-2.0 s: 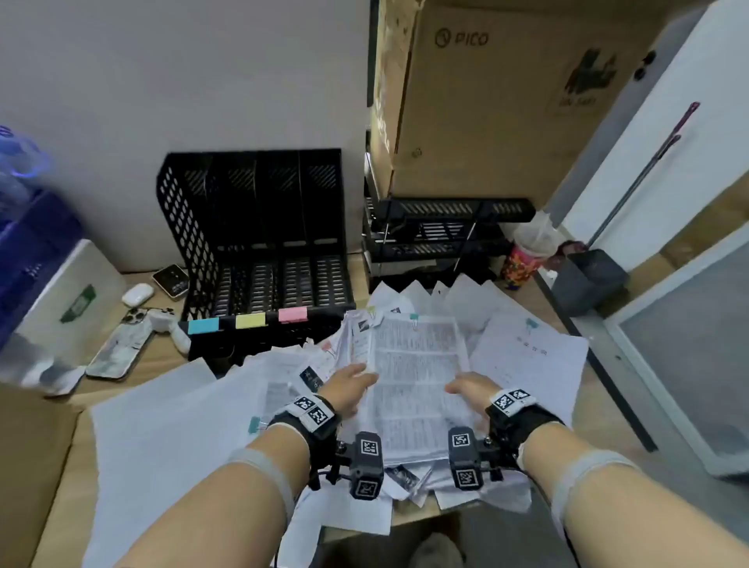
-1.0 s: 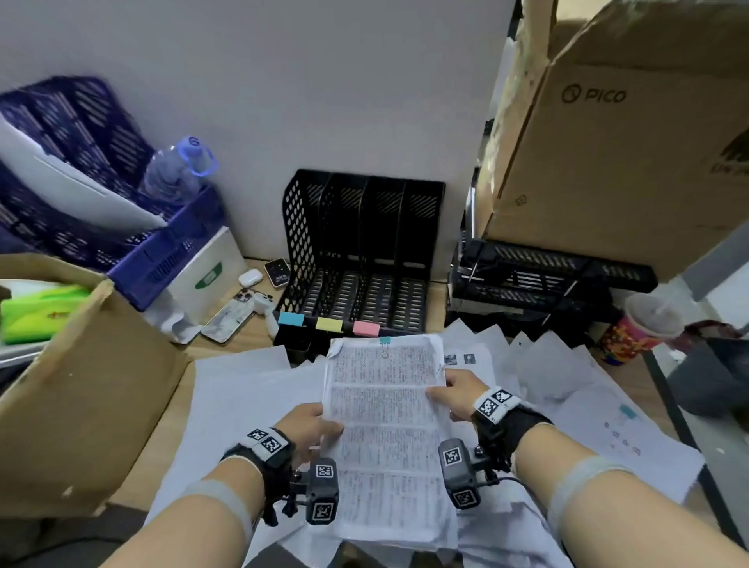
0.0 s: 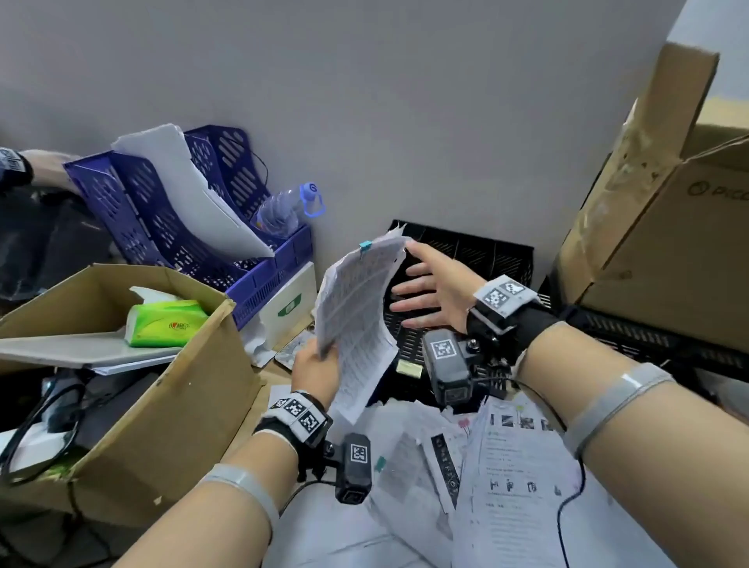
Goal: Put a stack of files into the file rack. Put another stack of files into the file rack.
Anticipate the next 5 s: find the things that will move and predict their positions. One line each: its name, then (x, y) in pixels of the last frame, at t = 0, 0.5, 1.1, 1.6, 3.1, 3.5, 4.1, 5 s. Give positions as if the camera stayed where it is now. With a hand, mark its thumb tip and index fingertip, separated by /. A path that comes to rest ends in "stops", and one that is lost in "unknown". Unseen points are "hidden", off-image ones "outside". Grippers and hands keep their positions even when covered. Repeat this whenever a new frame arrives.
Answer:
densely printed paper stack with blue clip: (357, 319) (396, 272) (385, 301) (393, 313) (393, 313) (393, 313) (393, 313) (391, 298)
illustrated paper stack with yellow clip: (515, 486) (515, 486) (515, 486) (515, 486) (448, 475) (437, 379) (455, 301) (434, 295)
left hand: (334, 342)/(339, 354) (376, 310)/(371, 288) (382, 310)/(383, 335) (468, 429)/(460, 433) (419, 467)/(420, 462) (403, 383)/(412, 397) (418, 357)/(422, 349) (389, 332)/(385, 306)
right hand: (402, 245)/(404, 272) (428, 246)/(407, 239) (402, 280)/(395, 284) (530, 424)/(524, 426) (501, 444)/(489, 439) (419, 373)/(453, 357) (467, 309)/(465, 306) (422, 324)/(422, 323)

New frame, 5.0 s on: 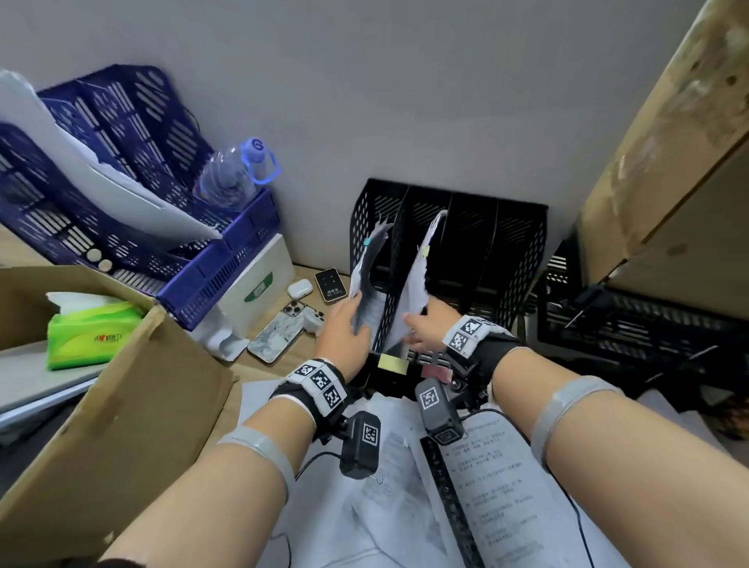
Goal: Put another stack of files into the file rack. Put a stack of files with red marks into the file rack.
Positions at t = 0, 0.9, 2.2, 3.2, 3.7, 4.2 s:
densely printed paper stack with blue clip: (369, 281) (375, 298) stops
black-striped paper stack with pink clip: (497, 498) (474, 526) (451, 395) (487, 250) (461, 312) (461, 312)
column-printed paper stack with blue clip: (398, 486) (398, 486) (398, 486) (398, 486) (398, 486) (434, 522)
left hand: (365, 327)/(360, 293) (433, 469)/(432, 475) (415, 385)/(412, 370) (438, 357)/(433, 326) (395, 389)/(402, 392) (368, 491)/(362, 469)
right hand: (405, 315)/(404, 312) (541, 527)/(555, 497) (449, 394)/(476, 379) (484, 277)/(490, 284) (456, 359)/(456, 364) (466, 493)/(472, 455)

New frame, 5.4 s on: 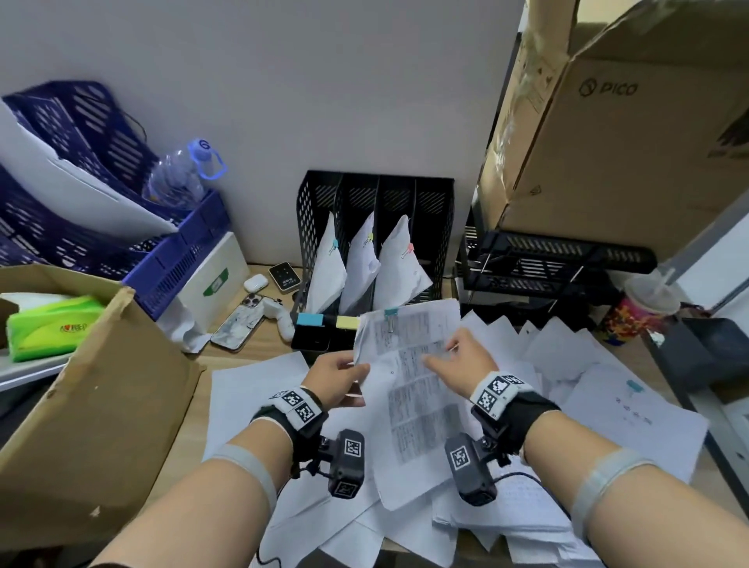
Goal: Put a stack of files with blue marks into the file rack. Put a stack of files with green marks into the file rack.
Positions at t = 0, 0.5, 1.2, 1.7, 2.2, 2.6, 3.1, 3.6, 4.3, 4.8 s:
densely printed paper stack with blue clip: (326, 269) (326, 269) (305, 263) (307, 239) (323, 273) stops
column-printed paper stack with blue clip: (415, 398) (396, 305) (346, 217) (329, 239) (332, 277) stops
title-page paper stack with teal clip: (632, 424) (632, 424) (632, 424) (632, 424) (632, 424) (632, 424) (635, 446) (638, 459) (560, 420) (410, 432)
left hand: (368, 369)/(375, 367) (376, 319)/(379, 313) (307, 286)/(307, 268) (310, 279)/(305, 247) (353, 283)/(356, 289) (494, 346)/(501, 355) (577, 439)/(555, 412) (584, 447)/(576, 439) (523, 381)/(510, 381) (355, 412)/(356, 417)
right hand: (419, 359)/(447, 353) (409, 298)/(403, 297) (366, 207)/(357, 204) (334, 259)/(334, 266) (376, 306)/(369, 313) (541, 391)/(533, 393) (678, 485)/(686, 480) (694, 494)/(685, 488) (619, 407)/(595, 398) (454, 399)/(441, 399)

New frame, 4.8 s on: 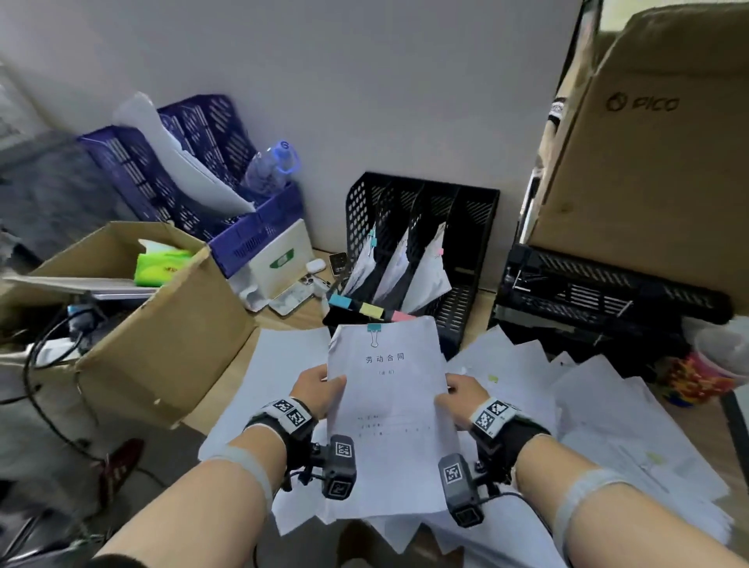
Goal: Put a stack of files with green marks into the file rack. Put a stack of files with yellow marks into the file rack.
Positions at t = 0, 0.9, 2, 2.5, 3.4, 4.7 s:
densely printed paper stack with blue clip: (359, 267) (359, 267) (346, 238) (352, 240) (364, 259) (364, 259)
column-printed paper stack with blue clip: (365, 271) (365, 271) (349, 242) (359, 238) (368, 262) (368, 262)
title-page paper stack with teal clip: (390, 416) (387, 334) (377, 224) (383, 240) (372, 265) (372, 265)
text paper stack with yellow clip: (509, 404) (509, 404) (509, 404) (495, 419) (468, 447) (409, 421)
left hand: (341, 381)/(345, 387) (345, 330)/(355, 329) (329, 262)/(338, 235) (332, 263)/(340, 235) (463, 386)/(468, 381) (367, 345)/(363, 375)
right hand: (440, 399)/(429, 397) (329, 308)/(351, 326) (359, 208)/(357, 208) (358, 253)/(356, 259) (508, 424)/(496, 422) (463, 428)/(458, 428)

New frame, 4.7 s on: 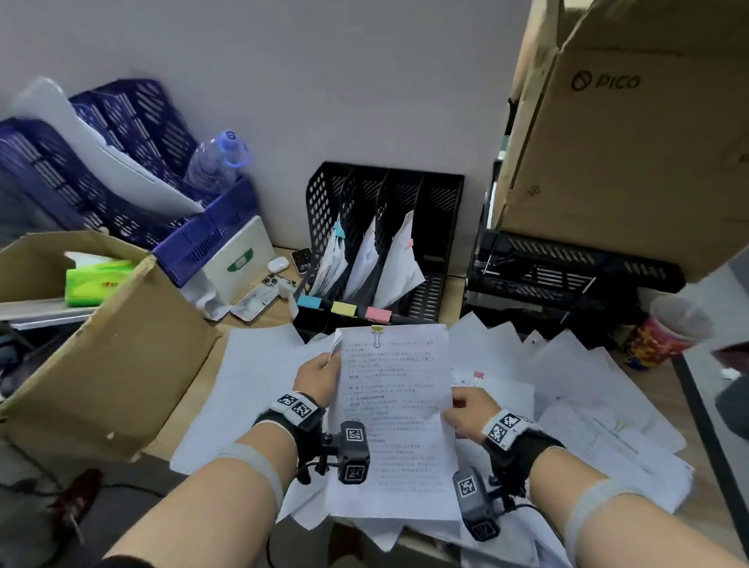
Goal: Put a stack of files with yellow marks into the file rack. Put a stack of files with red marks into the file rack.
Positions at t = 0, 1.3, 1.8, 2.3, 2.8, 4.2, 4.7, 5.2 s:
illustrated paper stack with yellow clip: (363, 262) (363, 262) (350, 235) (343, 223) (344, 231) (360, 253) stops
text paper stack with yellow clip: (393, 419) (421, 202) (373, 205) (366, 216) (353, 236) (365, 257) stops
text paper stack with pink clip: (491, 404) (491, 404) (491, 404) (491, 404) (491, 404) (458, 431) (400, 426) (414, 362)
left hand: (344, 347)/(342, 378) (360, 293)/(375, 283) (339, 275)/(336, 239) (329, 265)/(331, 230) (338, 281)/(337, 239) (418, 404)/(418, 401) (356, 400)/(360, 393) (377, 370)/(381, 369)
right hand: (448, 420)/(442, 419) (418, 239)/(415, 244) (379, 234)/(371, 237) (351, 235)/(352, 251) (341, 268)/(340, 279) (553, 486)/(552, 493) (449, 406)/(450, 399) (376, 366)/(406, 363)

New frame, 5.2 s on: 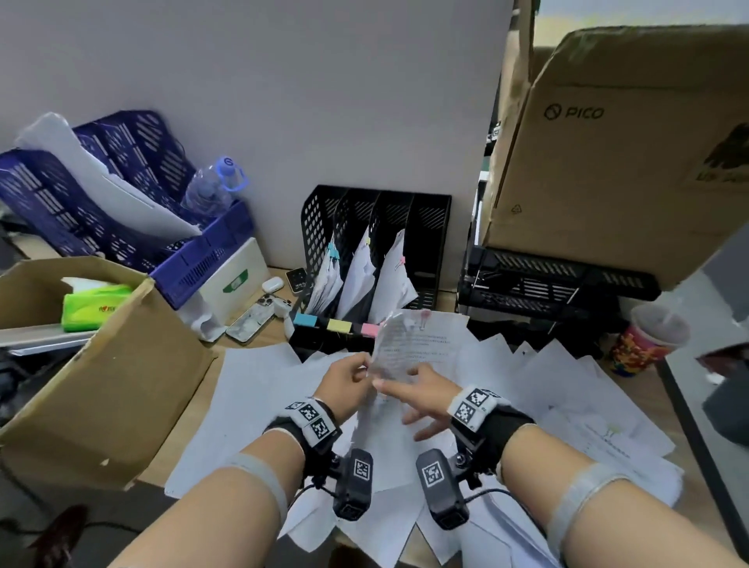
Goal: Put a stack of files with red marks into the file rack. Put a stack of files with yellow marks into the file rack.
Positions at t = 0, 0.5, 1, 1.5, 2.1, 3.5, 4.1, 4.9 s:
black-striped paper stack with pink clip: (392, 281) (392, 281) (376, 258) (367, 252) (371, 256) (388, 279) stops
text paper stack with pink clip: (410, 375) (438, 303) (405, 269) (389, 229) (383, 263) (395, 282) stops
table-printed paper stack with yellow clip: (609, 459) (609, 459) (609, 459) (609, 459) (609, 459) (584, 489) (461, 461) (371, 412)
left hand: (373, 385)/(378, 383) (406, 323)/(414, 315) (370, 310)/(372, 288) (354, 298)/(364, 276) (354, 303)/(362, 286) (524, 484)/(521, 463) (417, 401)/(412, 403) (332, 382)/(338, 383)
right hand: (373, 380)/(402, 377) (420, 315)/(441, 325) (415, 277)/(417, 287) (383, 245)/(379, 260) (374, 302)/(377, 305) (637, 532)/(622, 527) (505, 448)/(501, 431) (412, 377)/(424, 367)

